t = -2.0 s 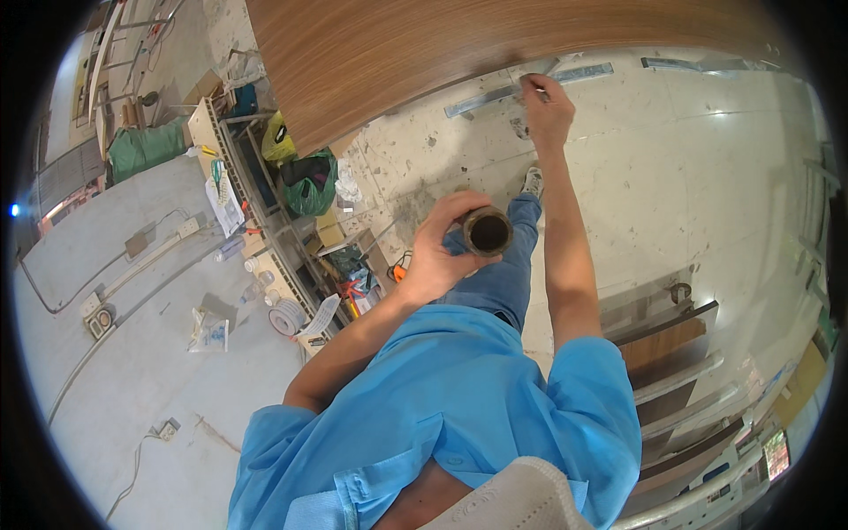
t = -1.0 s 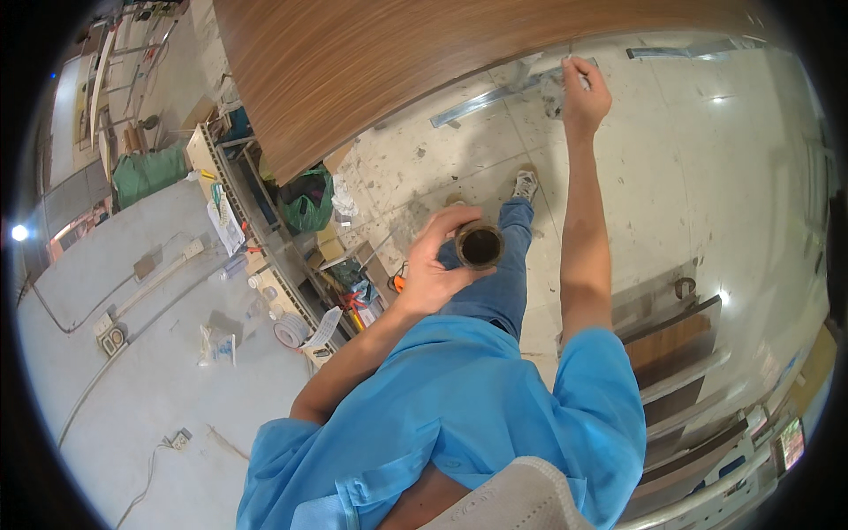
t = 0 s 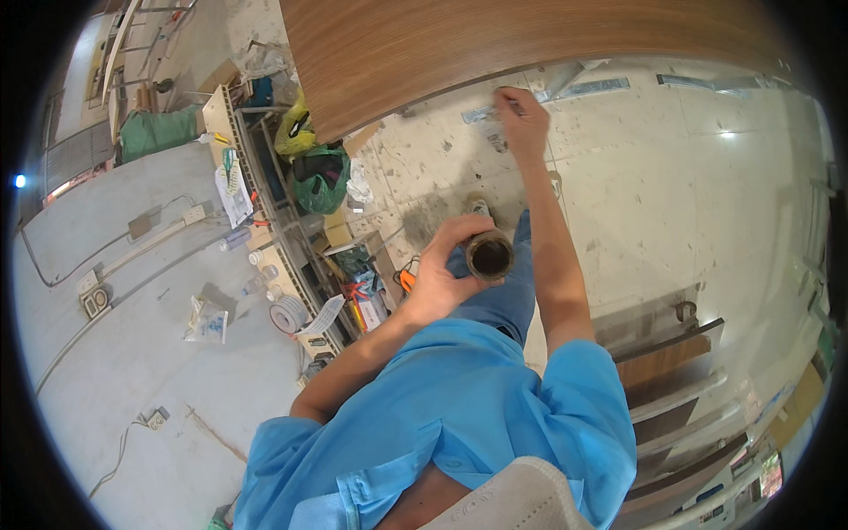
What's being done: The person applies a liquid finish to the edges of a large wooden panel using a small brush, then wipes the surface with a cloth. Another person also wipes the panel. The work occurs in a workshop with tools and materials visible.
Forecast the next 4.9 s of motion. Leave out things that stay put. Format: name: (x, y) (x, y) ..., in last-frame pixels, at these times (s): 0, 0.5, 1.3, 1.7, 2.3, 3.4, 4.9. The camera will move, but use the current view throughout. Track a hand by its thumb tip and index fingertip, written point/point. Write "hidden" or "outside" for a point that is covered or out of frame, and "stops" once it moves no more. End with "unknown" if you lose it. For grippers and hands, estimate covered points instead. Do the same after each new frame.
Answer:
small glass jar of brown finish: (489, 257) (488, 245) (530, 214) (434, 246) (417, 267) (420, 264) (427, 267)
small thin brush: (510, 102) (522, 95) (665, 36) (418, 82) (521, 108) (538, 89) (518, 104)
stained white cloth: (497, 139) (507, 134) (650, 48) (462, 89) (496, 153) (522, 136) (503, 147)
left hand: (493, 282)/(487, 226) (496, 273)/(492, 215) (546, 249)/(539, 176) (451, 280)/(445, 213) (426, 296)/(420, 237) (432, 292)/(423, 235) (437, 294)/(430, 240)
right hand: (505, 95)/(507, 89) (512, 91)/(512, 86) (655, 26)/(658, 24) (406, 75)/(409, 71) (513, 109)/(517, 105) (532, 89)/(536, 85) (503, 96)/(506, 92)

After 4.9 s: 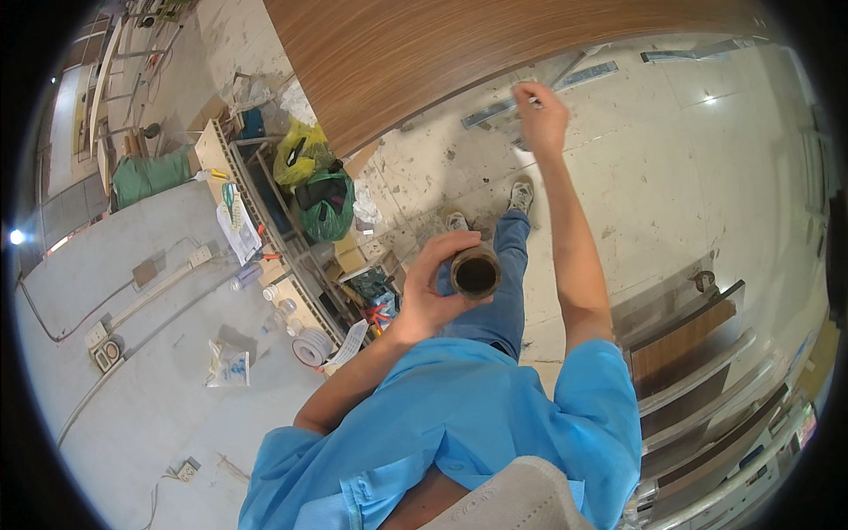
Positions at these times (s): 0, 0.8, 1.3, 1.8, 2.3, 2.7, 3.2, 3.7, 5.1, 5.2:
small glass jar of brown finish: (474, 273) (441, 215) (467, 197) (469, 199) (441, 188) (423, 221) (429, 233) (423, 247) (392, 281) (390, 275)
small thin brush: (530, 98) (502, 121) (490, 210) (488, 231) (524, 118) (526, 80) (510, 84) (487, 94) (391, 154) (384, 156)
stained white cloth: (522, 143) (511, 189) (594, 214) (567, 222) (525, 190) (518, 139) (504, 143) (481, 153) (404, 201) (398, 200)
left hand: (487, 300)/(475, 243) (454, 242)/(429, 190) (469, 214)/(460, 173) (472, 217)/(461, 176) (458, 211)/(432, 167) (440, 243)/(418, 200) (445, 255)/(422, 211) (439, 269)/(414, 225) (412, 301)/(378, 259) (411, 298)/(378, 255)
right hand: (515, 91)/(517, 87) (505, 138)/(505, 129) (512, 226)/(498, 214) (498, 237)/(498, 235) (522, 135)/(525, 131) (524, 89)/(528, 86) (506, 96)/(509, 92) (481, 107)/(483, 103) (391, 163)/(393, 158) (388, 164)/(390, 158)

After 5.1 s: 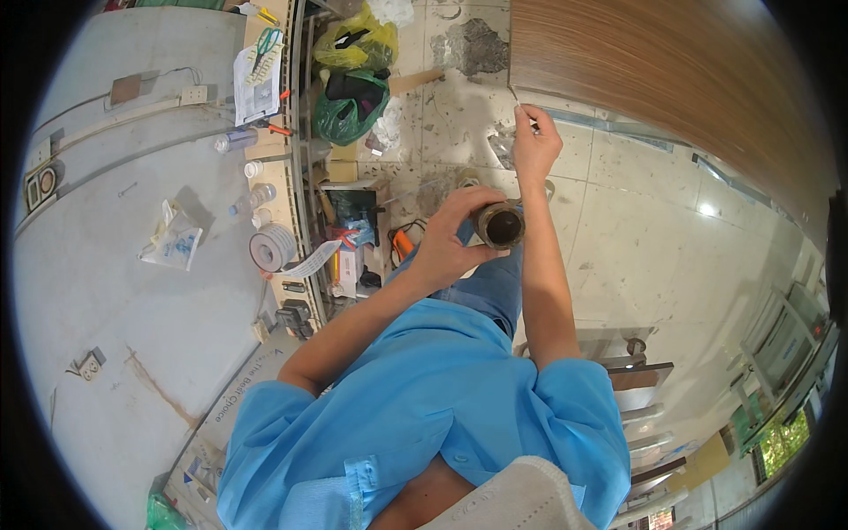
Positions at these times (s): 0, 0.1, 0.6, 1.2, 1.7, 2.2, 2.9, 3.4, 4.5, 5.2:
small glass jar of brown finish: (498, 225) (499, 219) (503, 220) (505, 223) (508, 224) (513, 224) (536, 229) (557, 237) (620, 257) (654, 270)
small thin brush: (519, 102) (512, 99) (515, 95) (511, 94) (513, 95) (528, 98) (596, 121) (597, 108) (647, 125) (655, 138)
stained white cloth: (502, 150) (497, 145) (493, 139) (487, 139) (487, 139) (507, 140) (565, 145) (578, 148) (628, 165) (636, 159)
left hand: (504, 254)/(502, 197) (504, 251)/(503, 194) (507, 247)/(507, 193) (509, 249)/(509, 195) (511, 250)/(512, 196) (514, 250)/(518, 196) (533, 254)/(544, 203) (552, 260)/(567, 211) (609, 280)/(635, 234) (641, 295)/(669, 250)
right hand: (515, 110)/(518, 107) (512, 108)/(516, 104) (516, 104)/(520, 102) (510, 102)/(514, 100) (507, 102)/(511, 101) (533, 105)/(537, 105) (590, 114)/(591, 113) (600, 115)/(602, 113) (655, 135)/(657, 133) (660, 135)/(660, 134)

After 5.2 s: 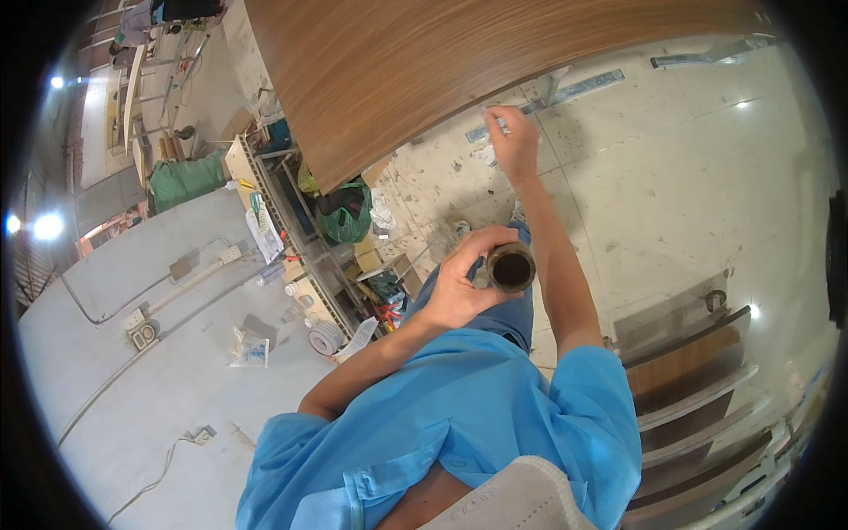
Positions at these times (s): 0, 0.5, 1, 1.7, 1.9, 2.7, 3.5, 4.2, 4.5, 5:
small glass jar of brown finish: (509, 268) (525, 270) (528, 265) (442, 265) (392, 282) (327, 289) (331, 293) (326, 293) (328, 295) (317, 299)
small thin brush: (493, 117) (523, 105) (614, 80) (483, 67) (374, 128) (384, 192) (380, 179) (385, 172) (363, 192) (370, 186)
stained white cloth: (486, 154) (513, 136) (586, 100) (544, 85) (433, 129) (397, 229) (398, 210) (401, 205) (383, 218) (388, 146)
left hand: (515, 298)/(512, 238) (527, 300)/(532, 240) (534, 295)/(535, 234) (453, 293)/(433, 237) (405, 307)/(383, 258) (342, 306)/(315, 270) (346, 311)/(319, 276) (341, 310)/(314, 278) (342, 312)/(317, 279) (333, 315)/(305, 283)
right hand: (494, 111)/(497, 107) (516, 98)/(516, 94) (601, 64)/(603, 61) (487, 70)/(487, 60) (383, 130)/(378, 122) (384, 201)/(388, 196) (383, 186)/(386, 179) (387, 182)/(390, 177) (365, 195)/(366, 191) (374, 178)/(375, 176)

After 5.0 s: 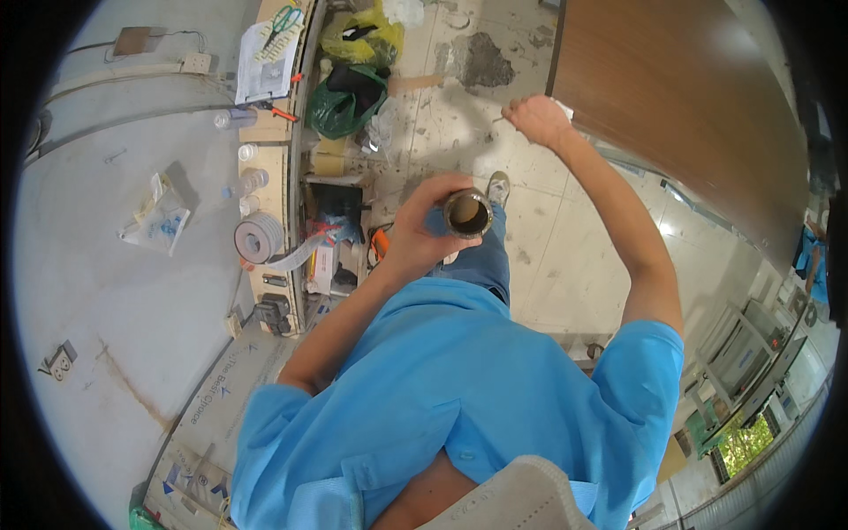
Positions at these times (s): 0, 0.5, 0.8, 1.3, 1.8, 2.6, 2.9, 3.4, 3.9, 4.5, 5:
small glass jar of brown finish: (465, 215) (440, 158) (473, 48) outside outside hidden hidden hidden hidden hidden hidden
small thin brush: (501, 118) (517, 112) (541, 47) (621, 19) outside outside outside outside outside outside outside
stained white cloth: (563, 113) (528, 154) (530, 78) (593, 43) outside outside outside outside outside outside outside
left hand: (474, 246)/(468, 185) (455, 188)/(443, 128) (480, 80)/(480, 27) outside outside unknown
right hand: (517, 118)/(514, 116) (525, 127)/(525, 124) (538, 53)/(533, 54) (610, 21)/(607, 21) outside outside outside outside outside outside outside

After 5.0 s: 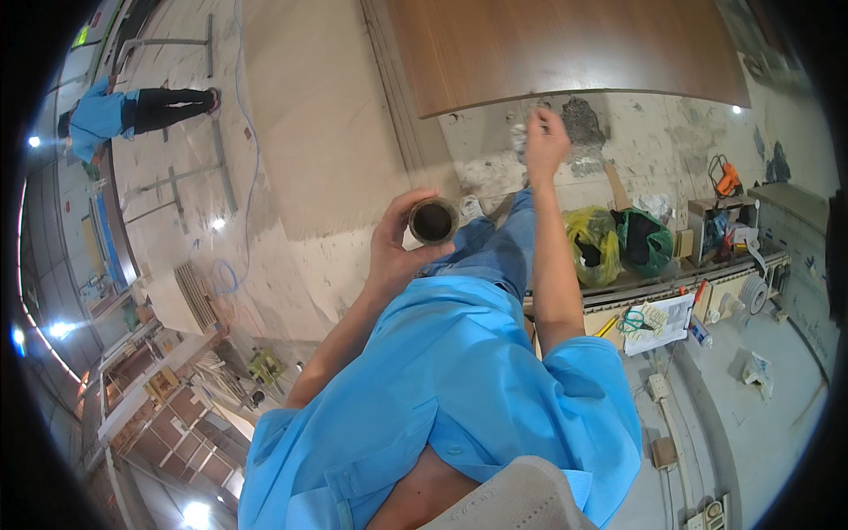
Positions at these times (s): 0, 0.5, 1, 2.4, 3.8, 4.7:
small glass jar of brown finish: (432, 221) (472, 213) (528, 216) (674, 191) (688, 191) (482, 232)
small thin brush: (538, 114) (541, 115) (576, 110) (693, 103) (745, 85) (398, 104)
stained white cloth: (519, 140) (527, 139) (563, 131) (677, 131) (724, 103) (470, 96)
left hand: (454, 252)/(431, 193) (487, 250)/(475, 185) (531, 253)/(532, 183) (672, 230)/(682, 163) (685, 222)/(694, 166) (497, 263)/(480, 199)
right hand: (529, 113)/(531, 111) (542, 111)/(545, 106) (575, 107)/(577, 103) (688, 109)/(688, 108) (739, 91)/(741, 90) (403, 110)/(402, 104)

